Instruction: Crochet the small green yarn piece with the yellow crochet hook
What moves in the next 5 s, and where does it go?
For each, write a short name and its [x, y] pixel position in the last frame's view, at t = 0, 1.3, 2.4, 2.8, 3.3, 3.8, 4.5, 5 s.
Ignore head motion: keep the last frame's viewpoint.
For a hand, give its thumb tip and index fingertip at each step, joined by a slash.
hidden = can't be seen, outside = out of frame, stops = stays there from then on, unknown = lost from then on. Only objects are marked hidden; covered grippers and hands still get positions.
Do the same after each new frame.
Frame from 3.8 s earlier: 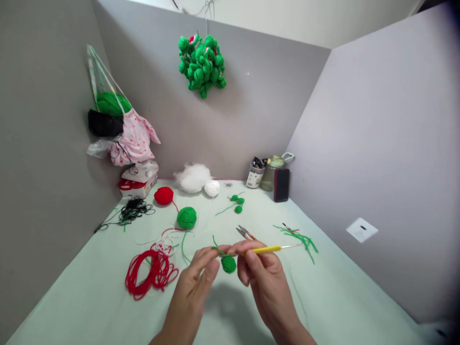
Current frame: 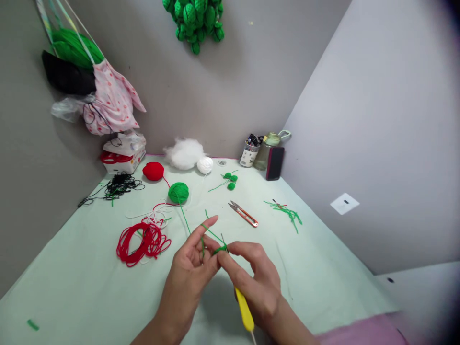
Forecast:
yellow crochet hook: [243, 305] [272, 239] [269, 259] [270, 243] [268, 234] [248, 308] [268, 243] [275, 245]
left hand: [225, 245]/[215, 218] [225, 244]/[221, 226] [229, 246]/[224, 225] [227, 246]/[223, 228] [225, 247]/[223, 230] [225, 245]/[221, 224] [225, 249]/[223, 229] [222, 242]/[220, 226]
right hand: [227, 264]/[213, 260] [251, 237]/[238, 244] [235, 249]/[225, 248] [246, 242]/[235, 247] [252, 233]/[240, 242] [234, 263]/[219, 257] [246, 241]/[236, 246] [244, 243]/[236, 245]

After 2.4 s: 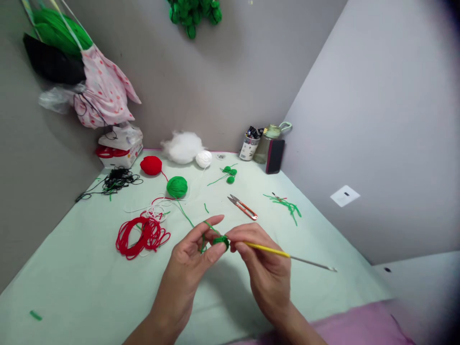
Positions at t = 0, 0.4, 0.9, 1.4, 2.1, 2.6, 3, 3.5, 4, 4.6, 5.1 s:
yellow crochet hook: [267, 250] [268, 235] [266, 226] [246, 298] [267, 234] [273, 237] [264, 238] [266, 235] [271, 229] [286, 249] [268, 230]
right hand: [233, 242]/[223, 241] [244, 234]/[233, 239] [251, 225]/[238, 234] [233, 255]/[217, 249] [244, 233]/[234, 238] [243, 235]/[234, 238] [240, 235]/[229, 239] [242, 233]/[233, 237] [252, 231]/[239, 238] [252, 242]/[239, 238] [251, 231]/[238, 236]

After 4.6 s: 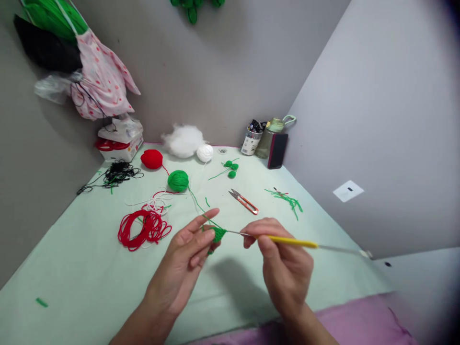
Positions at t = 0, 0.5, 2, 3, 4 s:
yellow crochet hook: [289, 241] [271, 223] [278, 224] [278, 240] [286, 241]
small green crochet piece: [216, 235] [225, 239] [222, 240] stops
right hand: [253, 234]/[241, 231] [253, 223]/[240, 229] [254, 225]/[242, 232] [245, 232]/[234, 230] [253, 235]/[239, 233]

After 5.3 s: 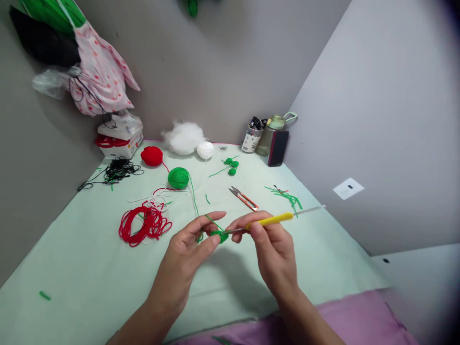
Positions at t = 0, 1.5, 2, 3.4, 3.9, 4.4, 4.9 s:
yellow crochet hook: [273, 219] hidden hidden [283, 238] [294, 240] [274, 223] [250, 294]

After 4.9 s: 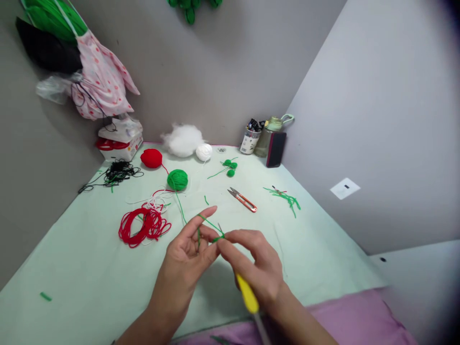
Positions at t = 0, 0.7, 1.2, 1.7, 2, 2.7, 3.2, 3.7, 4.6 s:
yellow crochet hook: [246, 290] [258, 269] [262, 222] [269, 248] [245, 292] [248, 278] [262, 224] [274, 239] [267, 230]
left hand: [222, 236]/[214, 211] [223, 228]/[223, 214] [221, 233]/[221, 219] [217, 235]/[216, 219] [224, 238]/[217, 218] [222, 231]/[221, 216] [221, 235]/[221, 220] [217, 238]/[217, 221] [218, 233]/[218, 217]
right hand: [230, 251]/[214, 247] [235, 243]/[221, 236] [246, 222]/[234, 227] [245, 243]/[228, 241] [229, 252]/[214, 248] [232, 245]/[218, 241] [244, 224]/[232, 229] [247, 238]/[232, 237] [244, 228]/[230, 233]

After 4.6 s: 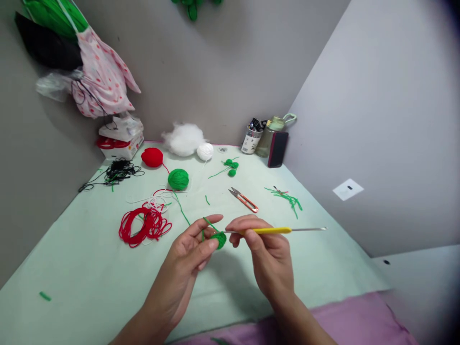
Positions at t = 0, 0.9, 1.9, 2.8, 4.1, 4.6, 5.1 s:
yellow crochet hook: [270, 231] [272, 264] [263, 232] [271, 277] [253, 295] [250, 278] [270, 233]
left hand: [219, 234]/[219, 217] [223, 234]/[222, 215] [225, 236]/[221, 220] [224, 238]/[214, 215] [222, 236]/[219, 214] [225, 236]/[218, 214] [227, 240]/[225, 221]
right hand: [246, 229]/[232, 234] [243, 243]/[227, 240] [237, 231]/[225, 233] [238, 250]/[227, 244] [231, 252]/[218, 248] [228, 250]/[217, 240] [244, 230]/[234, 232]

